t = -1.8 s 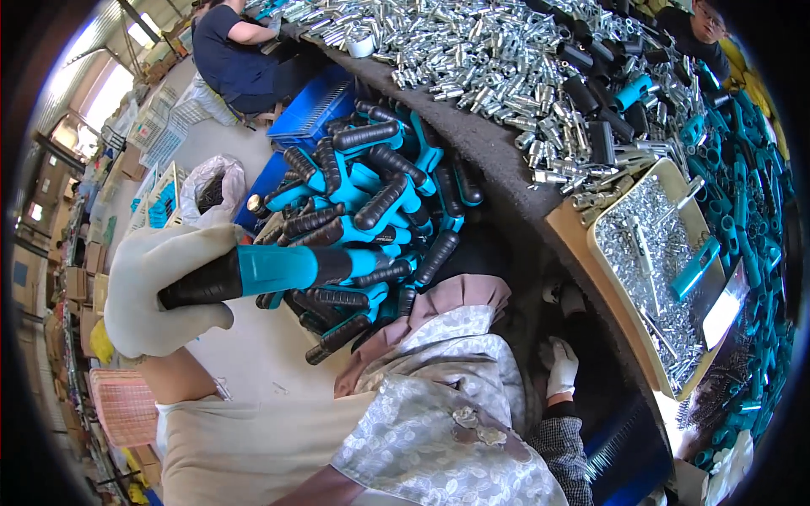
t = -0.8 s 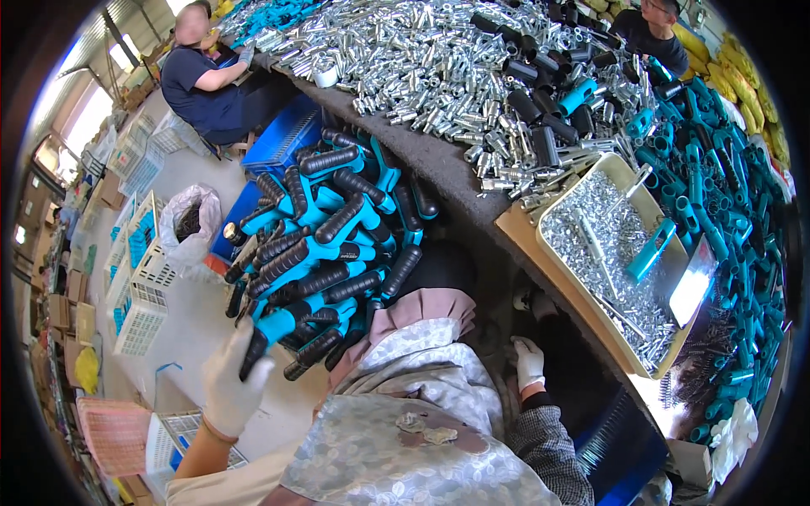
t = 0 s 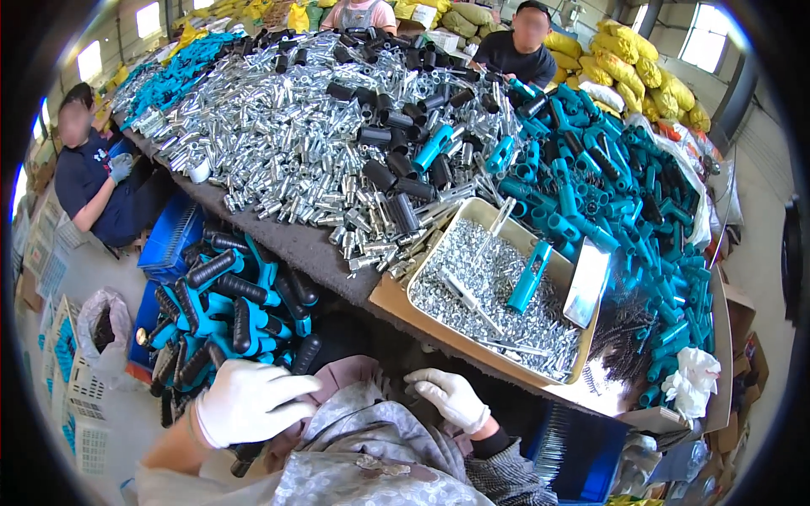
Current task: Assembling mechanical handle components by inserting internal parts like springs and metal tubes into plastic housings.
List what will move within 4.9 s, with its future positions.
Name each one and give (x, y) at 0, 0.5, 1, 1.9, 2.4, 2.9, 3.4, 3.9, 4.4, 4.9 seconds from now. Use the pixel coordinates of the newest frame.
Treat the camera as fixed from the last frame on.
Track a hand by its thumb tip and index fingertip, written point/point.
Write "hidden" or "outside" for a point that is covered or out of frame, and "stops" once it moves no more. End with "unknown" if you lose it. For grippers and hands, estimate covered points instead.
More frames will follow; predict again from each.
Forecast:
slotted metal tube: (464, 295) hidden hidden (385, 223) (393, 245) (394, 208) (355, 251) (392, 340) (443, 420) (437, 451)
thin coil spring: hidden hidden hidden (471, 144) hidden hidden hidden (448, 381) (462, 434) hidden
left hand: (302, 409)/(304, 392) (439, 314)/(449, 300) (460, 288)/(472, 281) (357, 205)/(374, 208) (418, 255)/(417, 229) (402, 255)/(400, 192) (366, 260)/(347, 190) (376, 326)/(360, 270) (421, 423)/(435, 397) (420, 460)/(434, 443)
right hand: (418, 385)/(409, 380) (506, 239)/(502, 236) (472, 149)/(470, 150) (476, 135)/(483, 131) (422, 273)/(431, 227) (392, 261)/(408, 212) (440, 171)/(456, 164) (487, 388)/(462, 373) (473, 434)/(455, 420) (467, 450)/(465, 431)

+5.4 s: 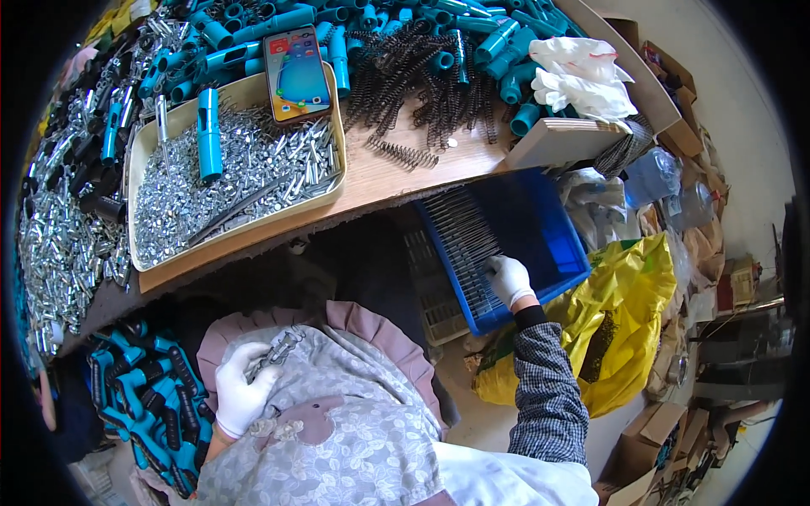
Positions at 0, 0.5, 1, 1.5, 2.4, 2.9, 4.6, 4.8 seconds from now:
slotted metal tube: (276, 353) (279, 343) (288, 335) (268, 331) (213, 334) (227, 375) (234, 356) (234, 353)
thin coil spring: hidden hidden hidden hidden (216, 293) (246, 351) hidden hidden
thin metal plunger rod: hidden hidden hidden (465, 201) (264, 348) (292, 319) hidden hidden
left hand: (276, 370)/(266, 351) (277, 363)/(265, 345) (295, 349)/(283, 329) (274, 351)/(264, 333) (222, 357)/(215, 339) (238, 387)/(223, 365) (239, 375)/(224, 355) (242, 371)/(228, 351)
right hand: (489, 269)/(487, 268) (434, 180)/(436, 170) (399, 153)/(399, 135) (460, 210)/(466, 198) (267, 355)/(265, 344) (307, 313)/(306, 306) (334, 139)/(331, 138) (276, 144)/(279, 142)

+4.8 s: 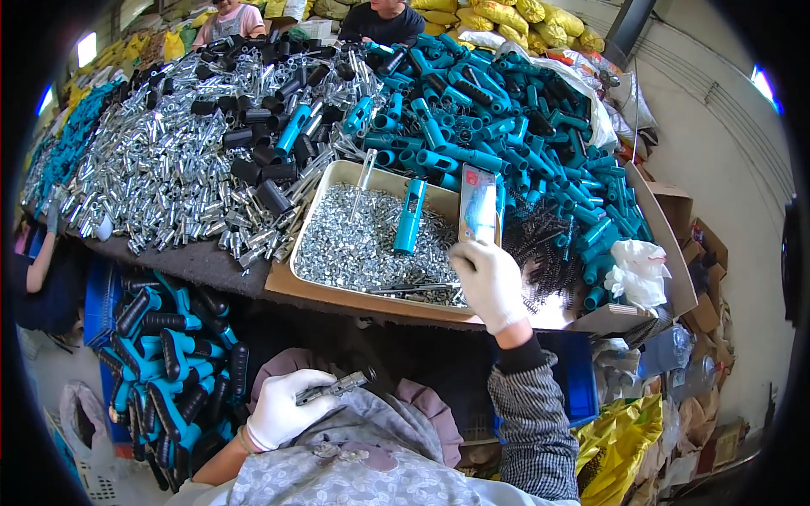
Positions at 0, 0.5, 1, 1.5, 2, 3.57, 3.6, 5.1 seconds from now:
slotted metal tube: (337, 386) (330, 389) (328, 377) (330, 421) hidden hidden hidden hidden
teal slotted tube housing: (410, 216) (413, 221) (412, 345) (375, 418) (365, 422) (365, 398) (362, 398) (347, 383)
left hand: (337, 403)/(330, 382) (329, 407)/(321, 384) (328, 393)/(322, 370) (353, 437)/(350, 404) (369, 447)/(375, 403) (365, 413)/(365, 382) (366, 413)/(365, 383) (336, 403)/(336, 371)
right hand: (455, 258)/(454, 256) (402, 201)/(428, 171) (437, 335)/(443, 316) (389, 428)/(380, 400) (384, 427)/(364, 380) (396, 370)/(396, 363) (383, 386)/(385, 377) (395, 235)/(393, 234)

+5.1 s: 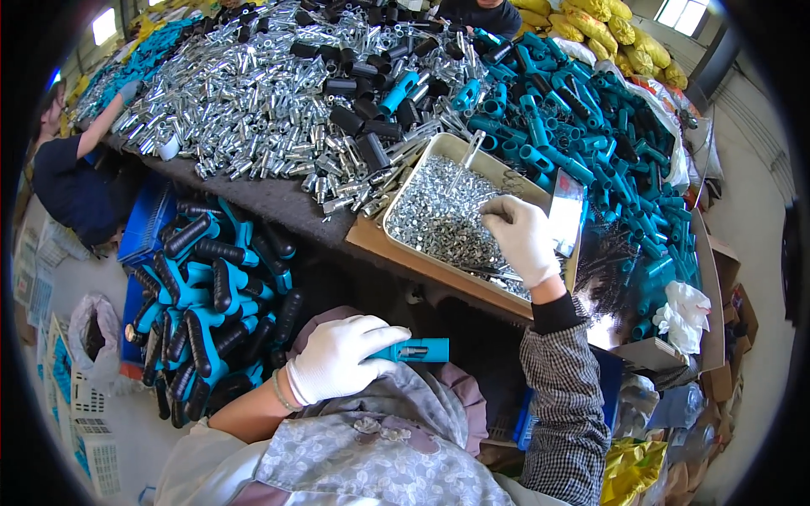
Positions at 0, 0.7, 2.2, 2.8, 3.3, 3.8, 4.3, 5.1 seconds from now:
slotted metal tube: hidden hidden (352, 369) (356, 360) (318, 350) (322, 364) (371, 403) hidden
teal slotted tube housing: (411, 350) (403, 350) (393, 312) (400, 303) (326, 273) (342, 292) (412, 378) (412, 381)
black plastic sleeve: (373, 152) (373, 152) (373, 152) (373, 152) (373, 152) (405, 249) (447, 349) (439, 378)
left hand: (391, 369)/(402, 336) (395, 363)/(412, 308) (381, 327)/(390, 309) (380, 332)/(386, 299) (304, 283)/(335, 279) (325, 302)/(347, 291) (410, 358)/(429, 362) (436, 406)/(441, 360)
right hand: (487, 217)/(484, 215) (411, 367)/(409, 338) (477, 238)/(476, 227) (398, 315)/(405, 306) (367, 178)/(377, 171) (395, 272)/(417, 231) (453, 355)/(459, 309) (574, 319)/(581, 317)

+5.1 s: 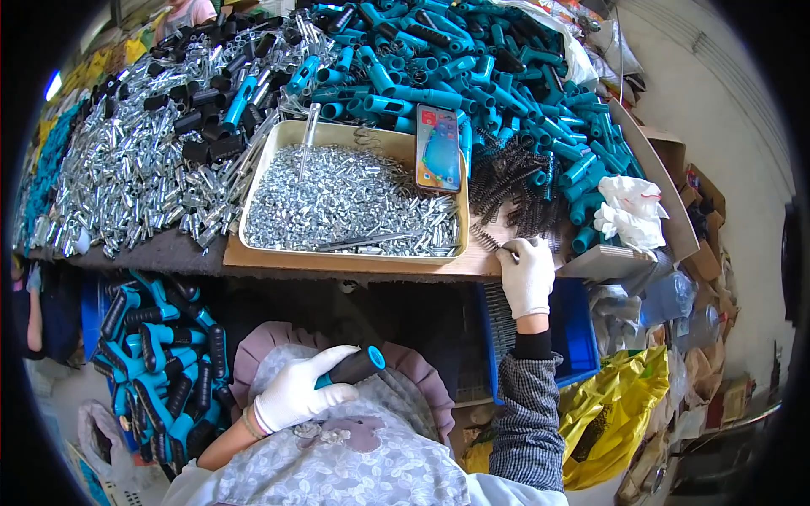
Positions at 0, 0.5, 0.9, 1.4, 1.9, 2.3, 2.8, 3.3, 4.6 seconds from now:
teal slotted tube housing: (327, 378) (312, 366) (301, 371) (284, 342) (287, 349) (290, 388) (277, 383) (297, 388) hidden
black plastic sleeve: (356, 367) (339, 349) (328, 357) (306, 325) (314, 332) (320, 371) (310, 369) (333, 394) (313, 367)
dark coil spring: (491, 243) (372, 320) (344, 300) (314, 279) (321, 290) (333, 354) (322, 362) hidden hidden
teal and black pistol grip: hidden hidden hidden hidden (493, 118) (402, 352) (400, 352) (397, 339) (366, 353)
left hand: (359, 397)/(352, 347) (343, 378)/(335, 330) (336, 387)/(329, 336) (316, 350)/(304, 309) (323, 362)/(309, 312) (327, 404)/(314, 351) (309, 398)/(302, 347) (315, 419)/(330, 388) (308, 378)/(299, 355)
right hand: (502, 253)/(509, 248) (408, 318)/(406, 308) (339, 337)/(333, 324) (485, 72)/(472, 54) (520, 108)/(513, 92) (393, 353)/(391, 330) (381, 364)/(377, 344) (380, 395)/(349, 391) (391, 334)/(369, 309)

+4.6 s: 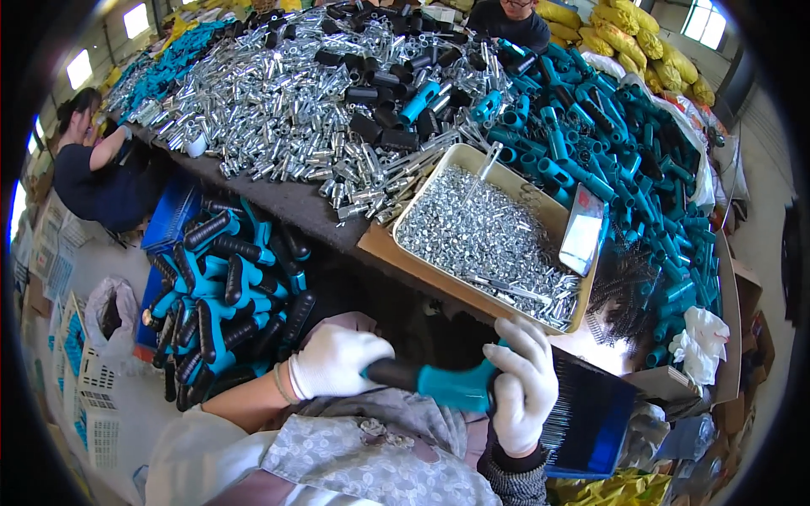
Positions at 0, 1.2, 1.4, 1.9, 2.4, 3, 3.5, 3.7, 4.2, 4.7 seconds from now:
slotted metal tube: hidden hidden hidden hidden (398, 323) (396, 339) (397, 369) (401, 359) (403, 371) (404, 366)
teal slotted tube housing: hidden hidden hidden (416, 331) (411, 364) (419, 368) (425, 384) (427, 385) (433, 388) hidden
black plastic sleeve: (394, 373) (395, 394) (395, 393) (433, 379) (420, 402) hidden hidden hidden hidden hidden
teal and black pistol grip: (471, 385) (472, 406) (458, 401) (452, 428) (431, 429) (501, 408) (493, 407) (521, 411) (509, 405) (514, 406)
small metal nozzle: hidden hidden hidden hidden hidden (367, 311) (375, 353) stops
left hand: (384, 380)/(388, 357) (380, 389)/(391, 375) (388, 395)/(398, 379) (414, 298)/(433, 284) (366, 198)/(370, 191) (379, 322)/(374, 309) (374, 365)/(390, 347) (381, 347)/(384, 336) (378, 364)/(386, 355) (379, 364)/(386, 349)
right hand: (498, 377)/(491, 349) (531, 352)/(494, 348) (481, 363)/(474, 351) (437, 340)/(403, 361) (407, 364)/(393, 339) (412, 372)/(421, 337) (405, 389)/(407, 367) (409, 380)/(419, 355) (410, 392)/(416, 365) (412, 389)/(418, 364)

